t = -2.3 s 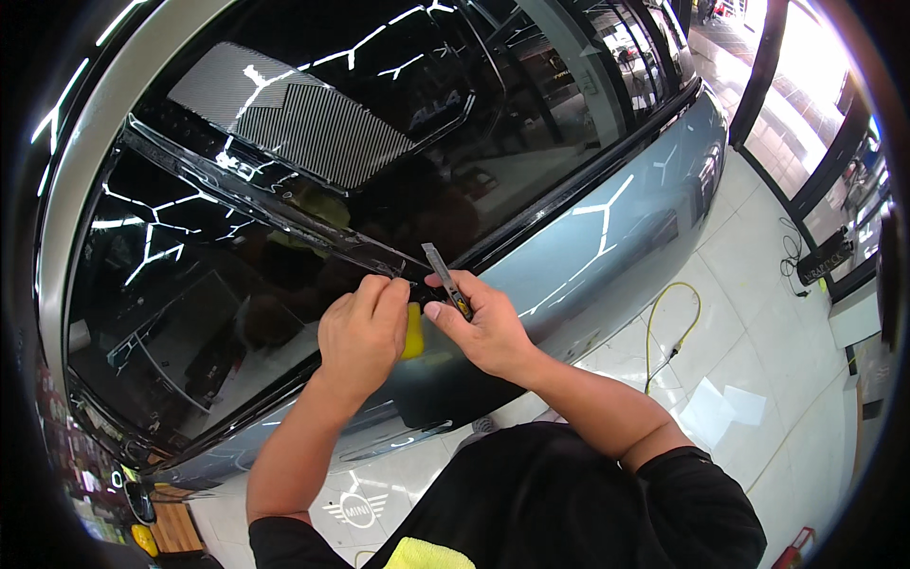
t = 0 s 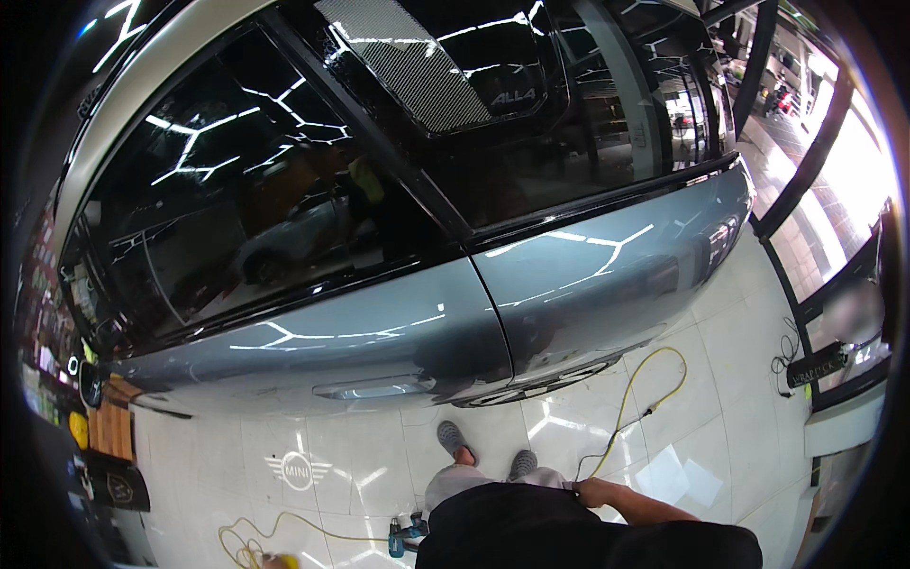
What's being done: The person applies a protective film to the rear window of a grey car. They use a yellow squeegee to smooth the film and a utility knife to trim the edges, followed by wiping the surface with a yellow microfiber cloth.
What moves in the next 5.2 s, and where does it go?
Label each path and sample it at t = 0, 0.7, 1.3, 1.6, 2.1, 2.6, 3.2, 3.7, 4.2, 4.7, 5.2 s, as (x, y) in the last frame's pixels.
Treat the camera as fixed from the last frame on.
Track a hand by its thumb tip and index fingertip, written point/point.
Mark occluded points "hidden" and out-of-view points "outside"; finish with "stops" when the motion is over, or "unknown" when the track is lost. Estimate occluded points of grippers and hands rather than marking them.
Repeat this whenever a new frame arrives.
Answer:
yellow squeegee: (289, 562) (520, 419) (333, 357) (439, 360) (710, 429) hidden hidden hidden hidden hidden hidden
yellow microfiber cloth: (388, 474) (388, 474) (205, 407) (366, 428) (642, 410) (607, 386) (467, 403) (414, 370) (506, 188) (511, 203) (485, 255)
left hand: (279, 554)/(283, 557) (498, 407)/(501, 401) (223, 330)/(216, 313) (388, 345)/(401, 318) (593, 371)/(596, 377) (643, 467)/(646, 444) (425, 363)/(421, 351) (382, 369)/(390, 363) (401, 384)/(414, 373) (386, 395)/(398, 386) (382, 397)/(395, 387)
right hand: (576, 501)/(565, 493) (523, 435)/(523, 412) (337, 355)/(325, 325) (439, 379)/(428, 336) (710, 429)/(718, 400) (593, 412)/(606, 392) (454, 405)/(458, 364) (458, 421)/(487, 367) (481, 220)/(462, 190) (507, 223)/(480, 206) (444, 262)/(419, 230)

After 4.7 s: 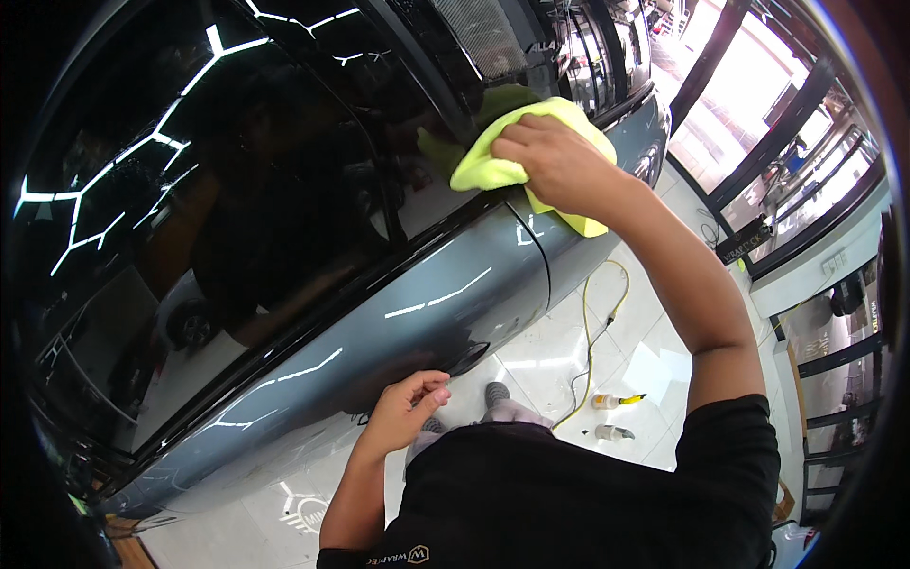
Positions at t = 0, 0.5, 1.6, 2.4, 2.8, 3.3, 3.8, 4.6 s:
yellow microfiber cloth: (537, 154) (525, 211) (399, 73) outside (428, 4) outside (461, 11) (308, 163)
left hand: (445, 393)/(447, 379) (439, 398)/(443, 381) (435, 394)/(437, 379) (445, 383)/(447, 365) (458, 374)/(460, 357) (458, 375)/(458, 359) (400, 366)/(401, 340) (319, 384)/(268, 332)
right hand: (532, 174)/(506, 161) (480, 226)/(456, 197) (371, 103)/(329, 73) outside outside outside outside (240, 174)/(280, 102)

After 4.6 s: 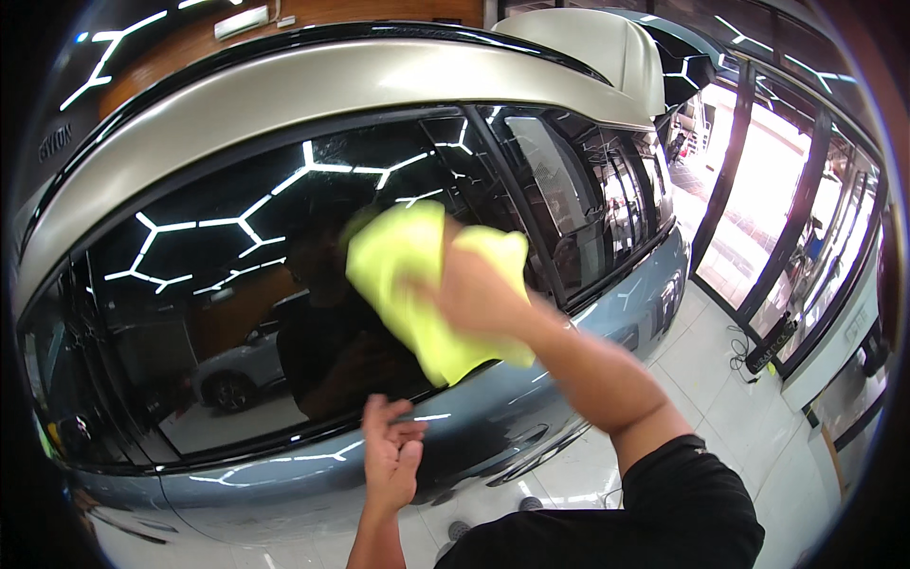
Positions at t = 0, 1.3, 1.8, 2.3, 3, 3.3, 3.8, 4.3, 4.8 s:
yellow squeegee: hidden (435, 201) (422, 147) (637, 183) (671, 316) (670, 327) (664, 349) (653, 356) (615, 374)
yellow microfiber cloth: (431, 289) (482, 447) (435, 449) (464, 250) (457, 456) (504, 383) (489, 308) (417, 415) (411, 344)
left hand: (419, 441)/(380, 400) (412, 447)/(406, 433) (396, 440)/(400, 419) (487, 224)/(466, 172) (420, 452)/(396, 440) (495, 364)/(476, 341) (484, 302)/(479, 278) (403, 404)/(386, 392) (391, 327)/(376, 285)
right hand: (408, 287)/(428, 244) (461, 196)/(453, 180) (462, 138)/(451, 129) (630, 195)/(627, 180) (671, 324)/(666, 312) (673, 333)/(667, 320) (665, 353)/(659, 344) (653, 363)/(649, 351) (615, 376)/(611, 359)

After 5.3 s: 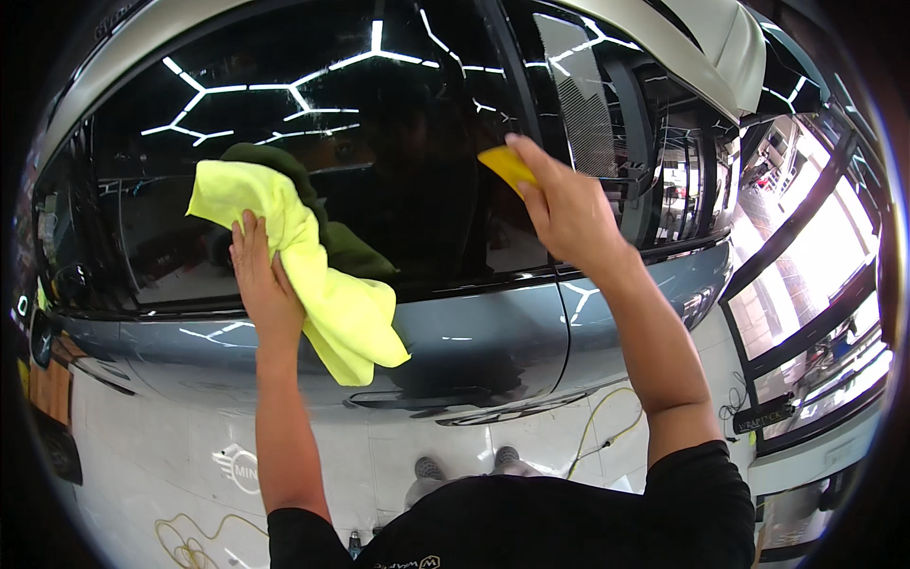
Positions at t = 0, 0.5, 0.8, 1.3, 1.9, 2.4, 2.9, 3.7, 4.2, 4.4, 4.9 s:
yellow squeegee: (510, 169) (525, 177) (525, 177) (513, 190) (516, 196) (516, 195) (574, 295) (656, 342) (671, 375) (661, 338) (554, 349)
yellow microfiber cloth: (301, 263) (300, 274) (298, 276) (294, 277) (293, 277) (291, 284) (250, 188) (449, 230) (243, 201) (290, 218) (210, 175)
left hand: (275, 250)/(262, 215) (285, 260)/(251, 227) (286, 260)/(251, 228) (284, 260)/(252, 230) (288, 260)/(250, 231) (274, 262)/(249, 233) (267, 133)/(232, 101) (475, 229)/(461, 189) (266, 150)/(245, 131) (313, 167)/(289, 141) (216, 131)/(196, 107)
right hand: (523, 185)/(515, 137) (529, 194)/(519, 149) (535, 188)/(524, 145) (526, 196)/(517, 151) (523, 204)/(523, 158) (522, 204)/(523, 158) (572, 297)/(585, 258) (659, 347)/(668, 322) (673, 374)/(680, 359) (665, 342)/(673, 327) (557, 349)/(566, 333)

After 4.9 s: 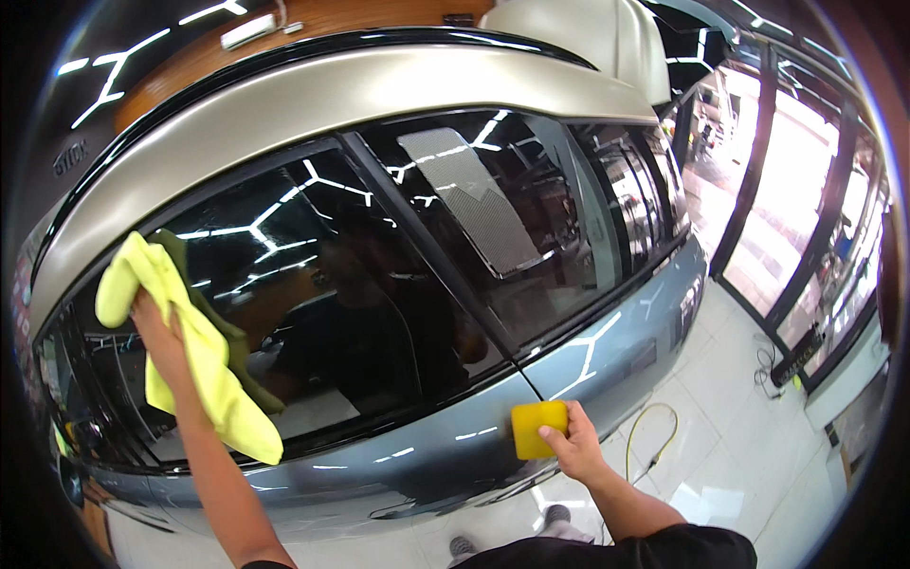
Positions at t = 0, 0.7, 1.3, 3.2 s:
yellow squeegee: (540, 430) (658, 421) (673, 420) hidden
yellow microfiber cloth: (185, 341) (362, 180) (355, 311) (180, 158)
left hand: (174, 310)/(150, 290) (472, 162)/(448, 144) (451, 282)/(423, 249) outside/(229, 559)
right hand: (542, 429)/(548, 410) (661, 421)/(662, 404) (674, 419)/(674, 405) unknown

